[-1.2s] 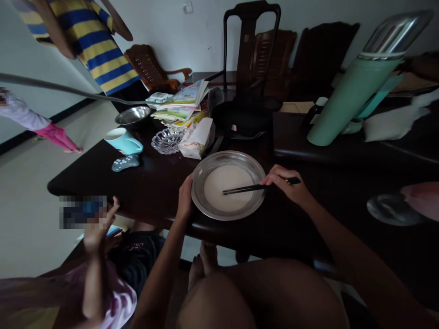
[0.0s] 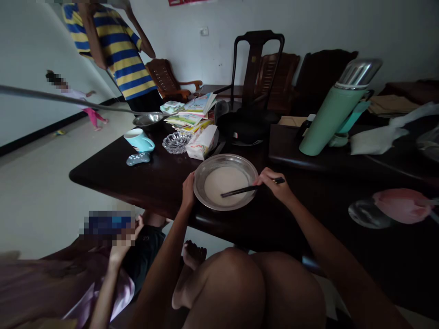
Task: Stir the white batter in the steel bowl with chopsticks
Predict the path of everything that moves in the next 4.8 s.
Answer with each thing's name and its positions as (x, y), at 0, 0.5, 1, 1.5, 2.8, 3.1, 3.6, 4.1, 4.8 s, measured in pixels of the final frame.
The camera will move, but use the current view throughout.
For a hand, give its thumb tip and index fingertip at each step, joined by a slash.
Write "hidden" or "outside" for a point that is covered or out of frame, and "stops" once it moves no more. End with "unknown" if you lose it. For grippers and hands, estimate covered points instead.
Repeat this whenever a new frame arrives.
pair of black chopsticks: (252, 188) (250, 184) (257, 180) (264, 180) (263, 182) (263, 178) (252, 184) (256, 178) (254, 179)
right hand: (262, 173)/(259, 185) (258, 178)/(255, 184) (262, 173)/(259, 181) (270, 168)/(266, 180) (269, 169)/(265, 182) (267, 169)/(263, 181) (261, 174)/(258, 182) stops

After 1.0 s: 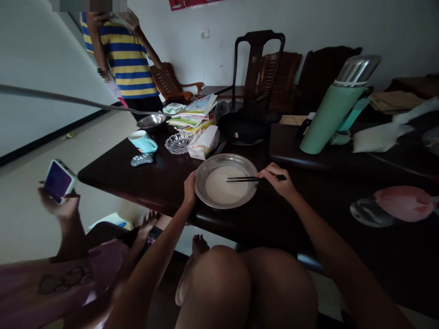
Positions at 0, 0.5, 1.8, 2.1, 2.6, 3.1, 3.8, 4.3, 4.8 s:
right hand: (261, 172)/(258, 180) (268, 167)/(265, 179) (268, 168)/(264, 181) (266, 168)/(263, 179) (260, 172)/(257, 181) (261, 171)/(258, 178) (260, 172)/(257, 179) (265, 168)/(262, 180) (260, 171)/(258, 180)

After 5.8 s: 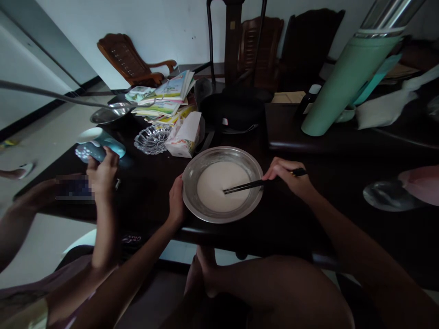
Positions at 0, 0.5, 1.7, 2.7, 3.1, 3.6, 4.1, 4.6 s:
pair of black chopsticks: (265, 182) (260, 176) (265, 180) (267, 178) (259, 183) (261, 176) (266, 181) (256, 180)
right hand: (272, 166)/(269, 180) (268, 168)/(264, 176) (271, 165)/(268, 180) (270, 165)/(268, 179) (266, 169)/(265, 180) (268, 167)/(265, 178) (270, 165)/(267, 180) (264, 171)/(261, 179)

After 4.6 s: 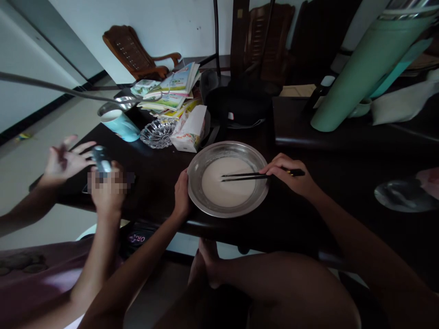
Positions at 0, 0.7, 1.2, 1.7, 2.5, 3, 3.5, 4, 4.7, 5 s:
pair of black chopsticks: (263, 175) (263, 176) (274, 176) (261, 176) (270, 172) (268, 181) (265, 174) (272, 177) stops

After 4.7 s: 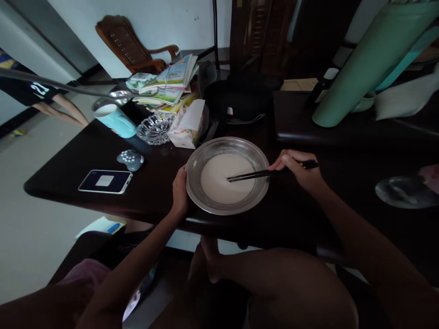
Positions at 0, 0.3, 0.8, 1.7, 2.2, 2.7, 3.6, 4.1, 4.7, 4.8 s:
pair of black chopsticks: (272, 172) (272, 170) (262, 176) (271, 173) (260, 176) (266, 172) (268, 177) (262, 171) (275, 173) (261, 177)
left hand: (182, 169)/(193, 165) (182, 169)/(193, 165) (183, 169)/(193, 165) (168, 175)/(180, 169) (185, 169)/(195, 163) stops
right hand: (276, 157)/(274, 173) (276, 158)/(273, 172) (271, 165)/(268, 174) (276, 157)/(273, 173) (270, 164)/(266, 174) (273, 159)/(269, 172) (275, 160)/(271, 175) (272, 162)/(267, 170) (281, 154)/(277, 172) (272, 162)/(269, 174)

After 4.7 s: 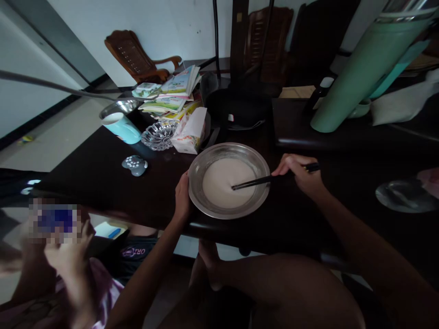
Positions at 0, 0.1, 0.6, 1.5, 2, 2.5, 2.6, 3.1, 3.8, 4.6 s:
pair of black chopsticks: (275, 177) (262, 181) (270, 172) (269, 180) (264, 174) (277, 174) (267, 181) (267, 174) (268, 173) (278, 174)
right hand: (281, 160)/(277, 176) (272, 167)/(270, 178) (276, 163)/(271, 173) (276, 164)/(272, 178) (272, 165)/(269, 174) (281, 158)/(277, 175) (275, 164)/(272, 177) (275, 164)/(271, 175) (275, 163)/(273, 175) (280, 158)/(277, 174)

